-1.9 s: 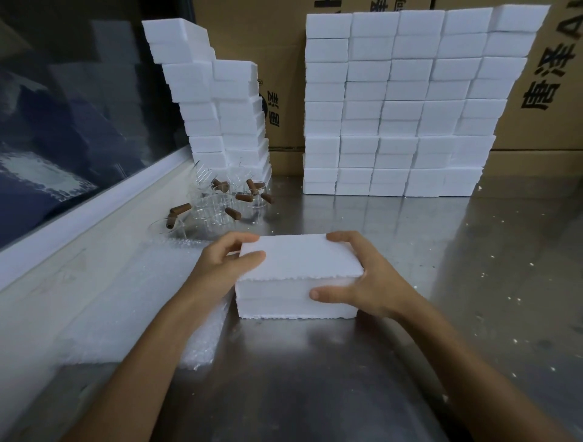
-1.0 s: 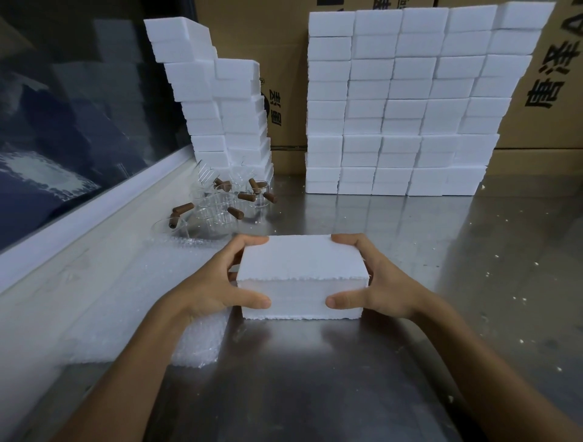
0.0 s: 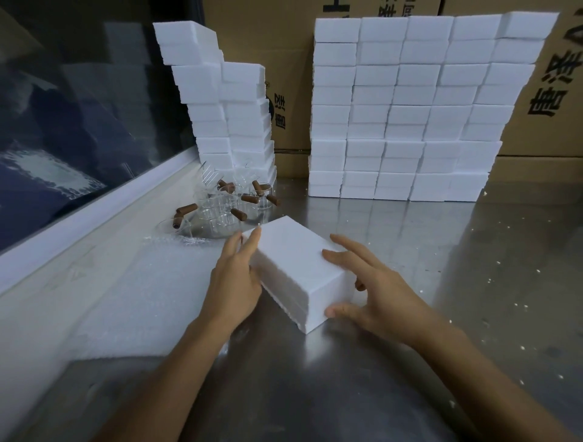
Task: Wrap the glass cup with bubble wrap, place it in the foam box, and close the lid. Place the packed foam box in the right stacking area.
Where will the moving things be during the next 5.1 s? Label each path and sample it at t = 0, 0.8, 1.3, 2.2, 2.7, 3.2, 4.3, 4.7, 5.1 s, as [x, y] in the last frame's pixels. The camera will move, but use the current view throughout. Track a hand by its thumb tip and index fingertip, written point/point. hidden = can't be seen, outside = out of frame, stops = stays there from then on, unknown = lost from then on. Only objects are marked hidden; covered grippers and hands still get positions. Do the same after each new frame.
closed white foam box: [299, 271] [315, 219] [293, 197] hidden hidden [293, 174] stops
white foam box base: [243, 92] [243, 92] [243, 92] [243, 92] [243, 92] [243, 92] [275, 173] [293, 222] [292, 236]
white foam box lid: [243, 73] [243, 73] [243, 73] [243, 73] [243, 73] [243, 73] [282, 145] [305, 187] [289, 202]
left hand: [258, 265]/[254, 223] [319, 300]/[323, 283] [320, 293]/[319, 293] unknown
right hand: [322, 315]/[322, 252] [319, 243]/[320, 206] [304, 216]/[300, 186] unknown

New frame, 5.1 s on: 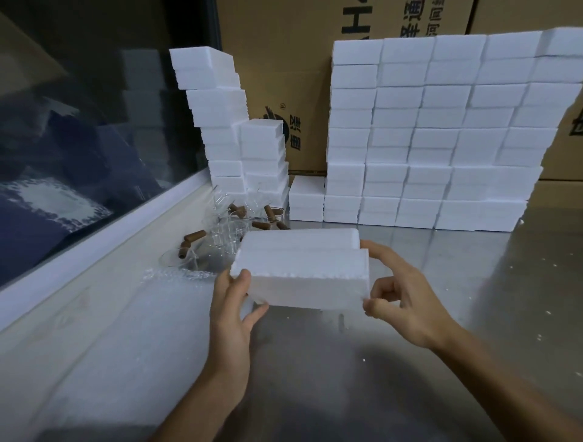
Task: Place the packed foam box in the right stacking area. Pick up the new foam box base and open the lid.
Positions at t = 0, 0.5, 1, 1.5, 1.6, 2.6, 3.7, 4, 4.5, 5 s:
white foam box base: [302, 281] [310, 300] [319, 314] [331, 336] [331, 336] [304, 325] stops
white foam box lid: [301, 242] [304, 266] [317, 275] [320, 264] [316, 262] [309, 269] [300, 268] stops
glass cup with wooden handle: [179, 264] [179, 264] [179, 264] [179, 264] [179, 264] [179, 264] [179, 264] [190, 260] [208, 253] [229, 245]
left hand: [248, 274]/[246, 258] [267, 283]/[251, 263] [274, 301]/[268, 280] [287, 286]/[268, 271] [284, 275]/[261, 269] [276, 289]/[270, 267] [273, 286]/[268, 271] [212, 261]/[203, 258] [188, 268]/[202, 261] [240, 248]/[242, 248]
right hand: [365, 304]/[353, 244] [359, 316]/[354, 253] [384, 299]/[359, 256] [378, 259]/[363, 243] [371, 260]/[359, 242] [342, 279]/[354, 286] [343, 276]/[346, 271] [351, 274]/[352, 275] [354, 277]/[351, 281] [374, 245]/[371, 245]

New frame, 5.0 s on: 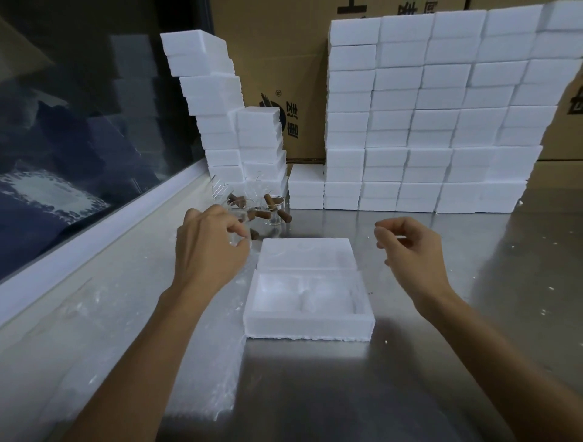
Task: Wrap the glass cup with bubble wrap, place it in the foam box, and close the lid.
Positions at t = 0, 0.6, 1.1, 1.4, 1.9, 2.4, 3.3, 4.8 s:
glass cup with wooden handle: [231, 232] [279, 234] [305, 231] [310, 228] [318, 227] [332, 213] [352, 200] [321, 217]
bubble wrap sheet: [164, 337] [164, 337] [164, 337] [164, 337] [192, 324] [271, 210] [243, 256] [304, 234]
left hand: [244, 235]/[246, 234] [275, 239]/[275, 234] [276, 257]/[276, 215] [237, 268]/[204, 267] [207, 269]/[203, 275] [233, 208]/[242, 211] [279, 262]/[277, 268] [290, 252]/[301, 211]
right hand: [379, 227]/[376, 227] [294, 258]/[295, 190] [305, 255]/[306, 211] [309, 257]/[318, 216] [307, 265]/[332, 237] [321, 252]/[338, 218] [332, 247]/[345, 198] [340, 196]/[325, 211]

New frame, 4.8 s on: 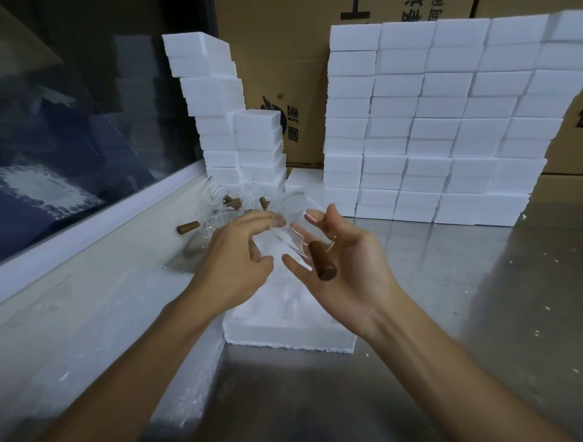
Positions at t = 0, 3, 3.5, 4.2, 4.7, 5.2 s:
glass cup with wooden handle: [299, 224] [266, 234] [260, 237] [232, 220] [282, 239] [283, 249]
bubble wrap sheet: [273, 242] [297, 270] [299, 270] [268, 217] [304, 211] [304, 209]
left hand: [273, 258]/[286, 217] [256, 241]/[256, 203] [261, 237]/[254, 217] [227, 202]/[232, 202] [280, 234]/[278, 219] [285, 228]/[291, 226]

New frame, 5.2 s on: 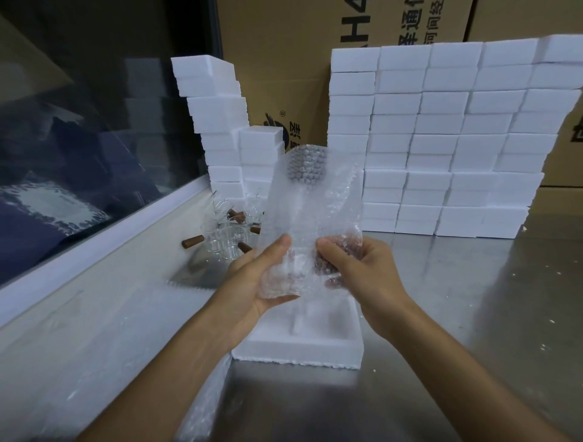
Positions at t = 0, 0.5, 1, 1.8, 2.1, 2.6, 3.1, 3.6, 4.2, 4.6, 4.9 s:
glass cup with wooden handle: [290, 264] [282, 271] [280, 274] [272, 278] [274, 279] [289, 281] [299, 280] [311, 282] [297, 254] [288, 266] [280, 265]
bubble wrap sheet: [312, 226] [302, 231] [295, 241] [268, 250] [269, 256] [282, 270] [297, 279] [314, 277] [302, 247] [290, 255] [280, 258]
left hand: [292, 244]/[297, 241] [253, 230]/[269, 235] [260, 232]/[260, 245] [240, 219]/[247, 226] [241, 220]/[252, 227] [264, 224]/[256, 214] [289, 248]/[290, 243] [343, 315]/[322, 281] [329, 260]/[299, 224] [321, 286]/[288, 252] [317, 285]/[290, 227]
right hand: [319, 240]/[315, 248] [309, 248]/[308, 261] [304, 255]/[303, 270] [307, 244]/[326, 289] [307, 246]/[333, 289] [329, 240]/[350, 280] [337, 231]/[350, 277] [348, 226]/[346, 273] [341, 213]/[326, 247] [302, 247]/[299, 250] [288, 254]/[302, 296]

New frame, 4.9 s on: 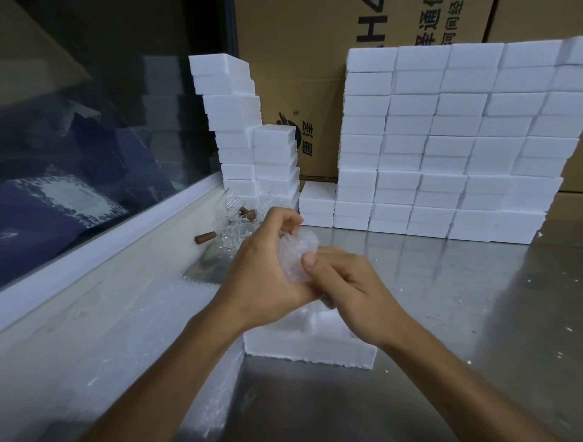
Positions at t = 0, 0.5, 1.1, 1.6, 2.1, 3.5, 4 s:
glass cup with wooden handle: [297, 262] [296, 274] [319, 251] [315, 249] [318, 268] [313, 259] [306, 239]
bubble wrap sheet: [298, 256] [296, 271] [321, 249] [317, 249] [320, 266] [317, 259] [309, 238]
left hand: [334, 284]/[308, 225] [322, 260]/[297, 250] [287, 225]/[308, 225] [306, 232]/[296, 238] [303, 268]/[312, 232] [304, 289]/[311, 240] [300, 272]/[301, 212]
right hand: [307, 252]/[318, 294] [281, 294]/[284, 251] [311, 283]/[308, 256] [317, 267]/[301, 239] [328, 301]/[305, 274] [325, 286]/[321, 224] [310, 265]/[320, 206]

